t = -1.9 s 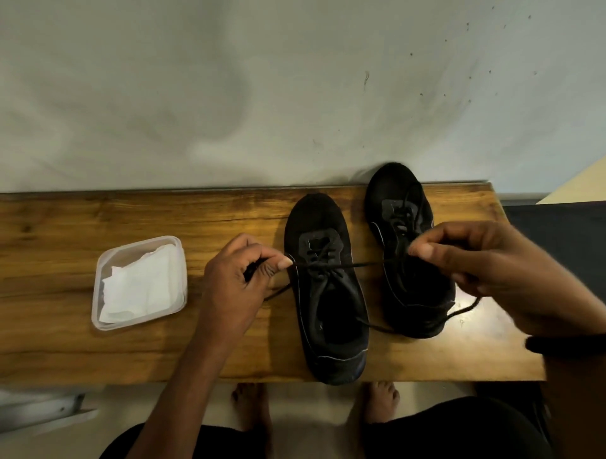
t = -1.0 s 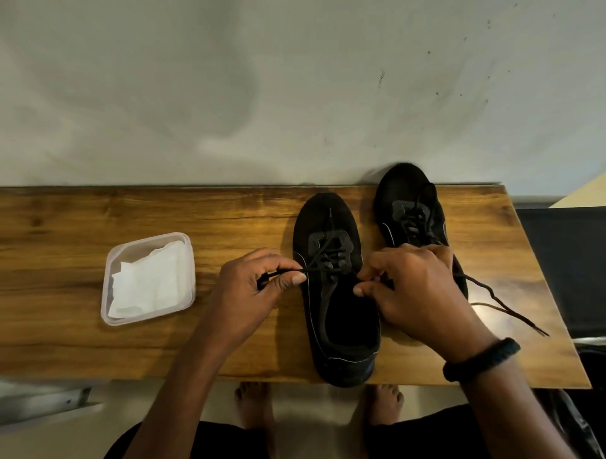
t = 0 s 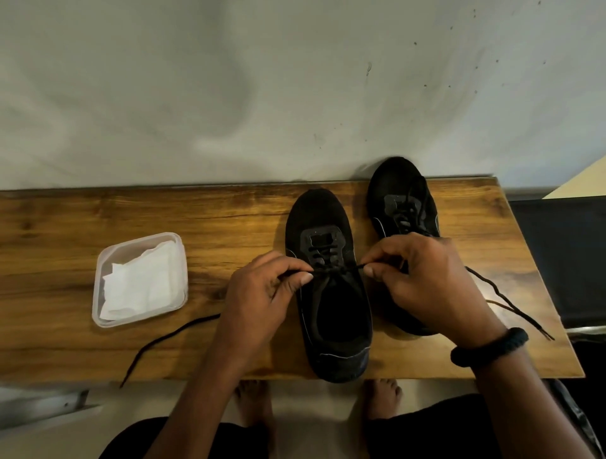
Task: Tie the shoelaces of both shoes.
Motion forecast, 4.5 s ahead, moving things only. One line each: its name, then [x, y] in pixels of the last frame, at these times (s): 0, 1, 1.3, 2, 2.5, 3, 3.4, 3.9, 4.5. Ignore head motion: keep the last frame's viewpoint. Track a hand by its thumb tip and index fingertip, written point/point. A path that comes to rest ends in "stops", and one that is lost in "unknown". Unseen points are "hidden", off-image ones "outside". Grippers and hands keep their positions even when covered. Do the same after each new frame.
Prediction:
black lace-up shoe: [329, 284] [325, 285] [317, 284] [319, 284] [315, 286] [321, 283] stops
left hand: [307, 272]/[309, 267] [293, 276]/[296, 281] [281, 272]/[285, 271] [284, 280]/[287, 285] [271, 240]/[283, 252] [295, 236]/[309, 242] [294, 242]/[303, 232] [306, 245]/[310, 230] [319, 252]/[325, 243]
right hand: [364, 264]/[358, 266] [367, 276]/[365, 287] [355, 273]/[349, 284] [372, 275]/[366, 283] [342, 255]/[338, 263] [342, 236]/[329, 234] [357, 230]/[340, 243] [341, 241]/[330, 235] [339, 250]/[341, 235]

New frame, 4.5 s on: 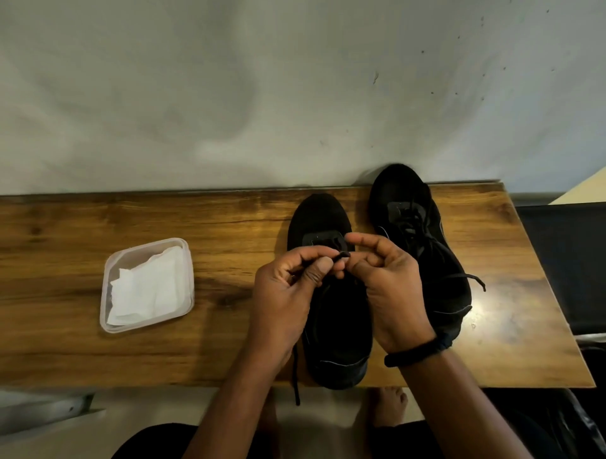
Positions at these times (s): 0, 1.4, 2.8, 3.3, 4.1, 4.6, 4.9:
left hand: [326, 259]/[333, 250] [326, 260]/[328, 256] [311, 251]/[305, 258] [321, 254]/[316, 262] [306, 250]/[303, 257] [296, 246]/[290, 252] [293, 247]/[287, 253]
right hand: [346, 257]/[348, 242] [337, 254]/[330, 254] [328, 267]/[337, 256] [326, 270]/[323, 272] [354, 287]/[357, 297] [365, 295]/[371, 308] [364, 298]/[372, 313]

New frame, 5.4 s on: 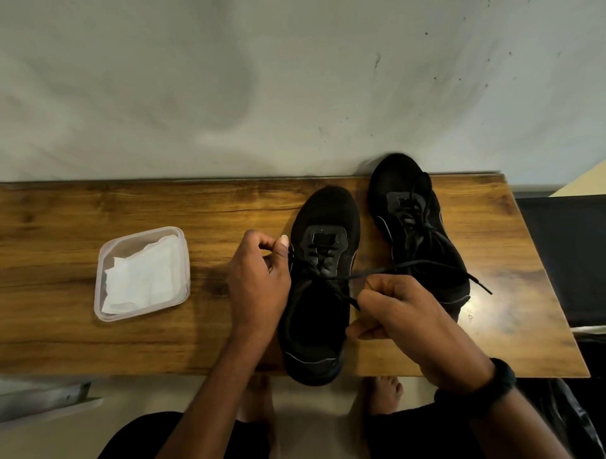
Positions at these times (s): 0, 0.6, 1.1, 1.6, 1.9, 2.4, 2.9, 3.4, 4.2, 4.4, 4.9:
left hand: [284, 236]/[276, 244] [289, 241]/[283, 247] [328, 287]/[337, 269] [312, 267]/[328, 254] [317, 273]/[328, 263] [322, 268]/[323, 269] [321, 266]/[318, 269] [321, 264]/[321, 267] [318, 263]/[320, 259] [318, 264]/[319, 259] [312, 257]/[322, 258]
right hand: [356, 298]/[363, 316] [362, 288]/[362, 301] [397, 224]/[374, 226] [462, 207]/[429, 206] [339, 267]/[329, 251] [331, 274]/[330, 274] [327, 269]/[334, 276] [324, 280]/[332, 285] [321, 272]/[324, 274] [316, 273]/[324, 274] [314, 271]/[325, 271]

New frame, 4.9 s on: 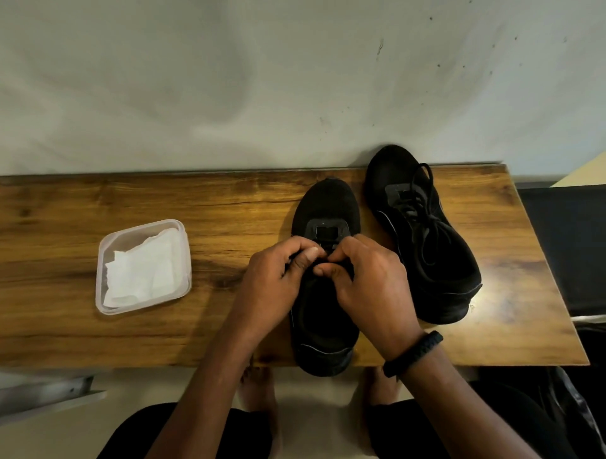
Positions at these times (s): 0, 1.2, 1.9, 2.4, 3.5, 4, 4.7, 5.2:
left hand: [315, 248]/[324, 249] [315, 254]/[332, 252] [280, 230]/[291, 229] [260, 241]/[268, 239] [295, 220]/[300, 208] [308, 232]/[312, 220] [315, 228]/[307, 227] [326, 267]/[319, 264]
right hand: [316, 262]/[328, 262] [320, 267]/[331, 262] [333, 284]/[341, 273] [341, 289]/[358, 300] [312, 242]/[310, 235] [331, 231]/[321, 217] [338, 236]/[327, 227] [348, 240]/[337, 228]

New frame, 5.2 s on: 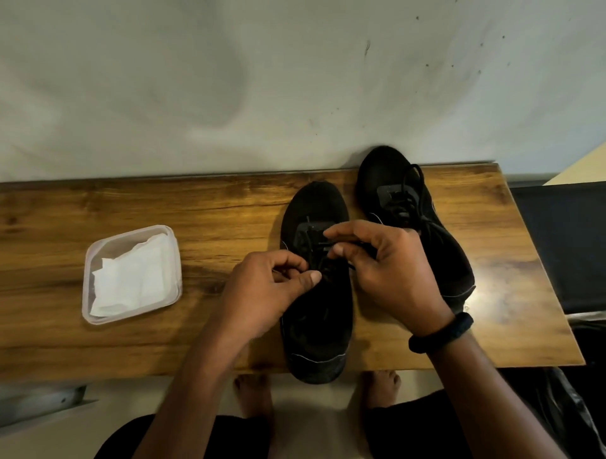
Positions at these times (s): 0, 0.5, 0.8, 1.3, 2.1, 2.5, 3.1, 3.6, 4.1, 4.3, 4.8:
left hand: [318, 272]/[310, 269] [319, 272]/[313, 266] [319, 272]/[314, 263] [317, 272]/[316, 261] [314, 264]/[312, 258] [319, 273]/[310, 265] [315, 266]/[310, 265] [306, 265]/[310, 267] [307, 256]/[304, 275] [309, 255]/[305, 276] [316, 256]/[312, 272]
right hand: [339, 244]/[328, 232] [330, 264]/[324, 258] [326, 261]/[323, 258] [328, 259]/[319, 259] [323, 251]/[324, 253] [321, 251]/[320, 255] [316, 255]/[314, 255] [320, 261]/[316, 261] [304, 284]/[317, 274] [305, 283]/[320, 276] [316, 275]/[319, 286]

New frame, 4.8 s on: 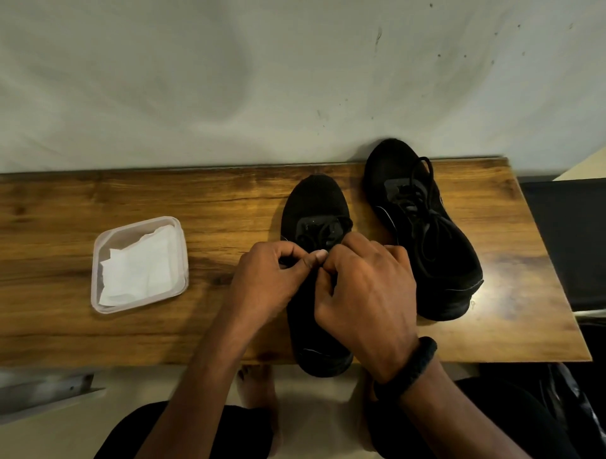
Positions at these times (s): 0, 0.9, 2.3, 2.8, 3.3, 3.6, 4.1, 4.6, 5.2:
black lace-up shoe: [319, 274] [318, 275] [315, 277] [319, 278] [321, 278] [319, 279] [310, 248] [317, 233] [565, 202]
black lace-up shoe: [422, 229] [422, 229] [422, 229] [422, 229] [422, 229] [422, 231] [375, 245] [388, 232] outside
left hand: [323, 249]/[318, 264] [324, 252]/[316, 263] [312, 226]/[308, 234] [310, 232]/[311, 230] [309, 259]/[276, 224] [315, 302]/[280, 252] [303, 270]/[279, 229] [305, 276]/[282, 220] [563, 270]/[504, 174]
right hand: [323, 267]/[326, 278] [337, 313]/[350, 318] [317, 294]/[317, 286] [309, 292]/[321, 294] [376, 245]/[378, 233] [435, 236]/[436, 191] [390, 270]/[380, 215] [412, 266]/[407, 204] outside

